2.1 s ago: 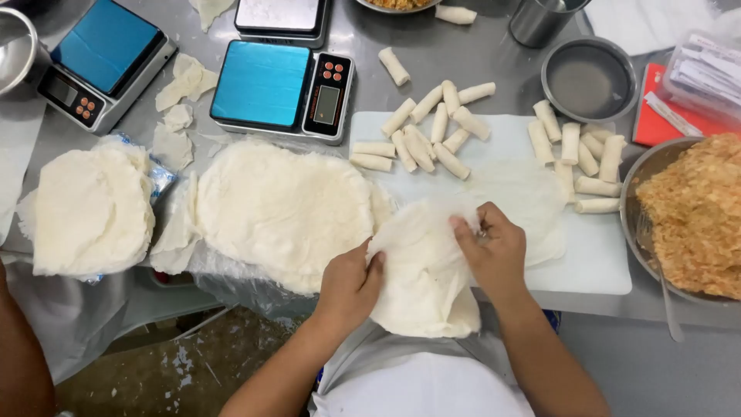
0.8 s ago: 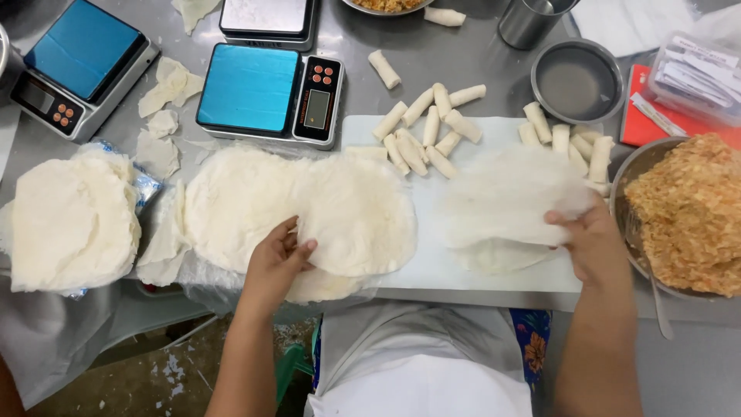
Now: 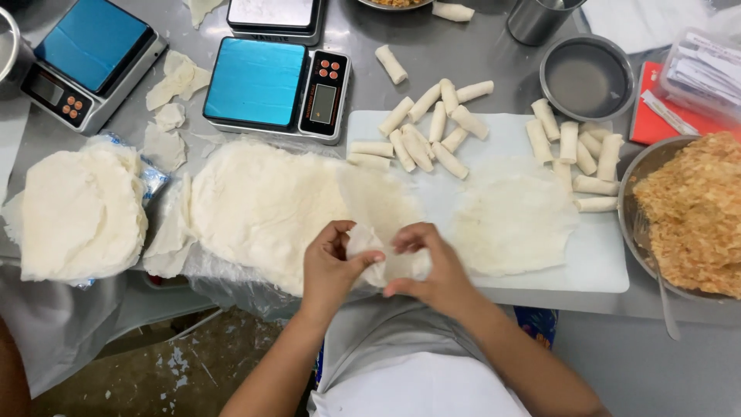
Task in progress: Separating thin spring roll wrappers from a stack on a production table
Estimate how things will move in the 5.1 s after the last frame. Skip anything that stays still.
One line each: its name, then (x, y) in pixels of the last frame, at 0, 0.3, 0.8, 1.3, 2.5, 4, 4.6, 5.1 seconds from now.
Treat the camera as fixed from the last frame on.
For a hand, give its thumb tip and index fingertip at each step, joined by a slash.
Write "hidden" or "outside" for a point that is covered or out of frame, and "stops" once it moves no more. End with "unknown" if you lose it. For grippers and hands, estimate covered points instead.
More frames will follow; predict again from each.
thin bunch of spring roll wrappers: (380, 222) (386, 226) (392, 248) (406, 248) (372, 220) (384, 222) (347, 212) (350, 212)
thin round spring roll wrapper: hidden hidden (414, 231) (482, 225) (506, 208) (506, 208) hidden hidden
thin round spring roll wrapper: hidden hidden hidden hidden hidden (533, 244) (512, 219) (510, 219)
left hand: (385, 255)/(362, 232) (373, 253)/(364, 229) (343, 254)/(360, 225) (369, 220)/(381, 232) (370, 258)/(351, 238) (330, 207)/(330, 212) (321, 257)/(318, 242) (354, 249)/(338, 236)
right hand: (382, 295)/(403, 239) (388, 254)/(408, 219) (441, 224)/(432, 213) (493, 201)/(507, 204) (370, 268)/(377, 252) (610, 212)/(616, 234) (563, 199)/(575, 186) (385, 261)/(390, 230)

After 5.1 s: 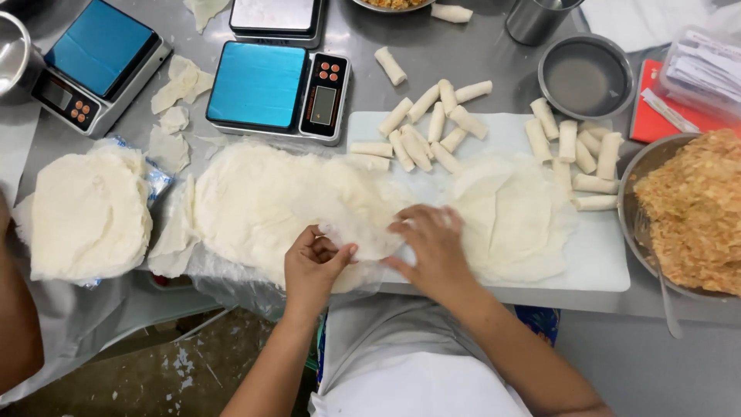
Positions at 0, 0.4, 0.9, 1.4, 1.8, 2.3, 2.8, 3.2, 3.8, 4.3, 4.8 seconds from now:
thin bunch of spring roll wrappers: (351, 212) (356, 213) (355, 215) (356, 218) (360, 218) (360, 215) (361, 216) (366, 219) (377, 224) (381, 228) (373, 237)
left hand: (354, 249)/(339, 236) (334, 249)/(331, 241) (326, 253)/(325, 230) (335, 262)/(301, 236) (367, 257)/(348, 240) (373, 263)/(356, 248) (363, 261)/(358, 247) (351, 253)/(344, 237) (350, 258)/(352, 229) (360, 250)/(357, 230) (341, 270)/(349, 216)
right hand: (385, 261)/(390, 230) (463, 234)/(468, 230) (547, 197)/(549, 195) (580, 205)/(592, 172) (367, 281)/(371, 248) (370, 261)/(364, 258) (370, 252)/(369, 258) (368, 261)/(378, 240) (367, 261)/(381, 252) (355, 263)/(371, 253) (401, 261)/(383, 226)

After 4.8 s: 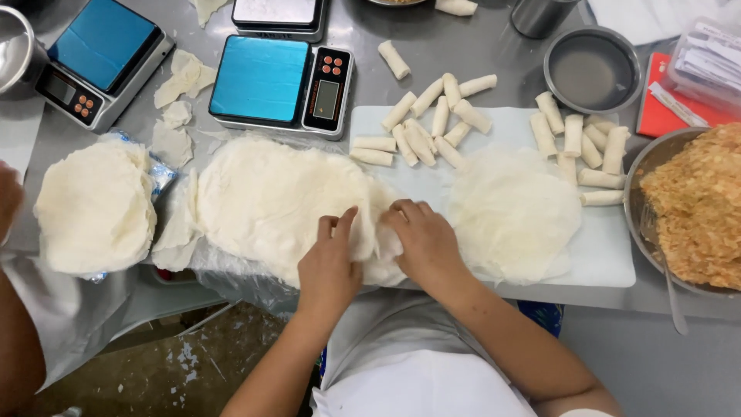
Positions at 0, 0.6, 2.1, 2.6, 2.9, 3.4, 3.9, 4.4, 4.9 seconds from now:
thin bunch of spring roll wrappers: (376, 232) (361, 234) (435, 255) (534, 204) (520, 215) stops
thin round spring roll wrapper: hidden (460, 214) (511, 215) hidden hidden hidden hidden hidden hidden
thick bunch of spring roll wrappers: hidden hidden hidden (317, 216) (317, 218) (395, 237) (441, 238) (439, 228) (437, 234)
left hand: (344, 265)/(352, 211) (316, 210)/(332, 217) (445, 226)/(438, 238) (463, 229)/(495, 225) (381, 249)/(375, 200) (311, 208)/(354, 213) (371, 233)/(397, 220) (392, 256)/(390, 240) (398, 258)/(387, 238)
right hand: (404, 256)/(386, 221) (484, 192)/(484, 192) (527, 231)/(539, 176) (574, 245)/(558, 237) (584, 259)/(572, 254) (429, 253)/(441, 201) (412, 276)/(411, 252) (413, 259)/(412, 254) (416, 260)/(423, 260)

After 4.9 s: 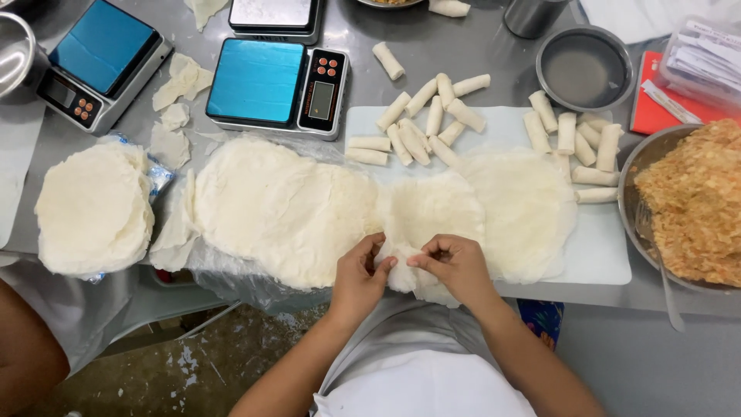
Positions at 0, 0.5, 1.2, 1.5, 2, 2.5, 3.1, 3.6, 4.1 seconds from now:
thick bunch of spring roll wrappers: (431, 234) (432, 259) (434, 268) (435, 270) (394, 238) (413, 234) (452, 244) (452, 251) (447, 253)
left hand: (393, 259)/(382, 239) (395, 281)/(395, 231) (391, 245)/(398, 249) (398, 246)/(403, 244) (382, 245)/(378, 228) (436, 259)/(428, 254) (418, 217)/(428, 213) (442, 221)/(442, 218) (432, 213)/(425, 223)
right hand: (412, 261)/(419, 261) (449, 223)/(458, 219) (462, 219)/(479, 232) (462, 225)/(480, 228) (438, 236)/(442, 197) (470, 281)/(472, 284) (476, 240)/(488, 236) (472, 246)/(479, 219) (471, 250)/(477, 233)

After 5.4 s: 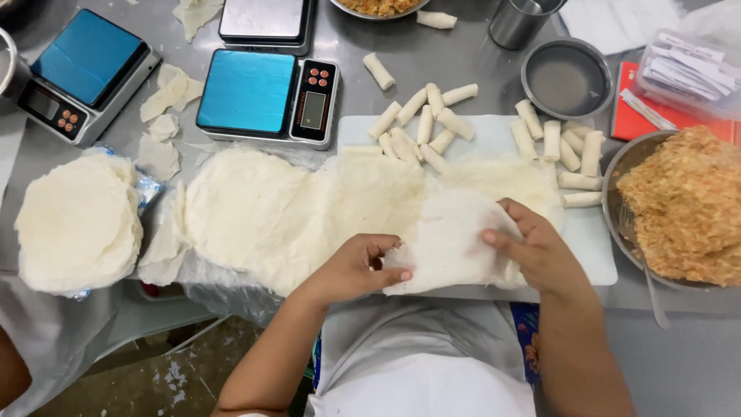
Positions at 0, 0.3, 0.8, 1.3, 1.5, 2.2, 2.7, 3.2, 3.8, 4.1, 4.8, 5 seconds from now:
thick bunch of spring roll wrappers: (373, 208) (373, 208) (370, 213) (373, 210) (377, 224) (381, 244) (391, 236) (360, 220) (367, 211) (365, 212) (371, 216) (374, 225)
thin round spring roll wrapper: (452, 241) (498, 223) (495, 217) (495, 217) (495, 217) (495, 217) hidden hidden hidden hidden hidden hidden
thin round spring roll wrapper: hidden hidden hidden hidden hidden hidden (509, 205) (502, 210) (478, 210) stops
left hand: (411, 273)/(408, 272) (370, 205)/(371, 189) (333, 249)/(322, 247) (352, 247)/(341, 257) (347, 261)/(337, 266) (356, 261)/(355, 241) (359, 243)/(363, 225) (300, 232)/(320, 221) (362, 249)/(341, 223) (345, 251)/(344, 232) (361, 264)/(352, 239) (356, 269)/(353, 233)
right hand: (483, 229)/(479, 217) (544, 198)/(551, 190) (357, 249)/(359, 238) (371, 241)/(377, 242) (403, 209)/(406, 209) (388, 224)/(403, 221) (538, 184)/(554, 185) (534, 196)/(562, 161) (365, 247)/(357, 244) (369, 251)/(369, 243) (377, 250)/(369, 246) (376, 243)/(378, 237)

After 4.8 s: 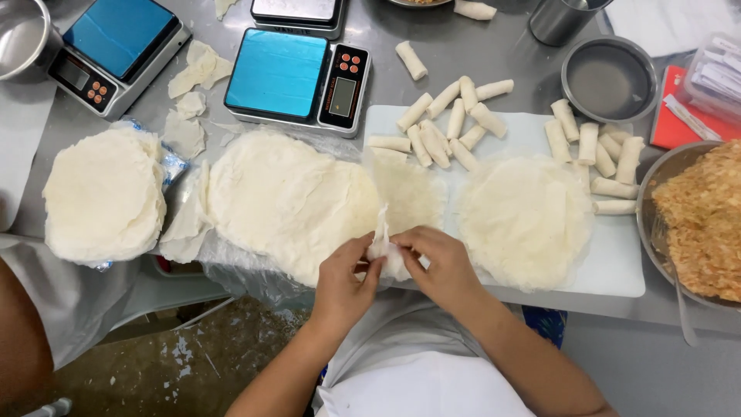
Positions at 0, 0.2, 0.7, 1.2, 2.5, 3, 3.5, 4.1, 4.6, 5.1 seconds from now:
thick bunch of spring roll wrappers: (403, 213) (404, 221) (407, 237) (409, 249) (410, 231) (385, 220) (398, 212) (405, 224) (405, 230) (410, 243)
thin round spring roll wrapper: hidden hidden hidden hidden (583, 264) (523, 222) stops
left hand: (383, 260)/(375, 233) (378, 264)/(377, 227) (376, 255)/(377, 223) (370, 239)/(371, 258) (362, 206)/(350, 229) (337, 244)/(330, 222) (364, 251)/(364, 229) (377, 253)/(372, 231) (381, 246)/(385, 217) (381, 247)/(394, 212)
right hand: (401, 247)/(393, 243) (399, 240)/(402, 234) (385, 250)/(397, 241) (418, 219)/(425, 221) (628, 229)/(652, 249) (573, 206)/(598, 184) (388, 233)/(382, 234) (379, 253)/(398, 226) (394, 225)/(394, 218) (396, 234)/(405, 221)

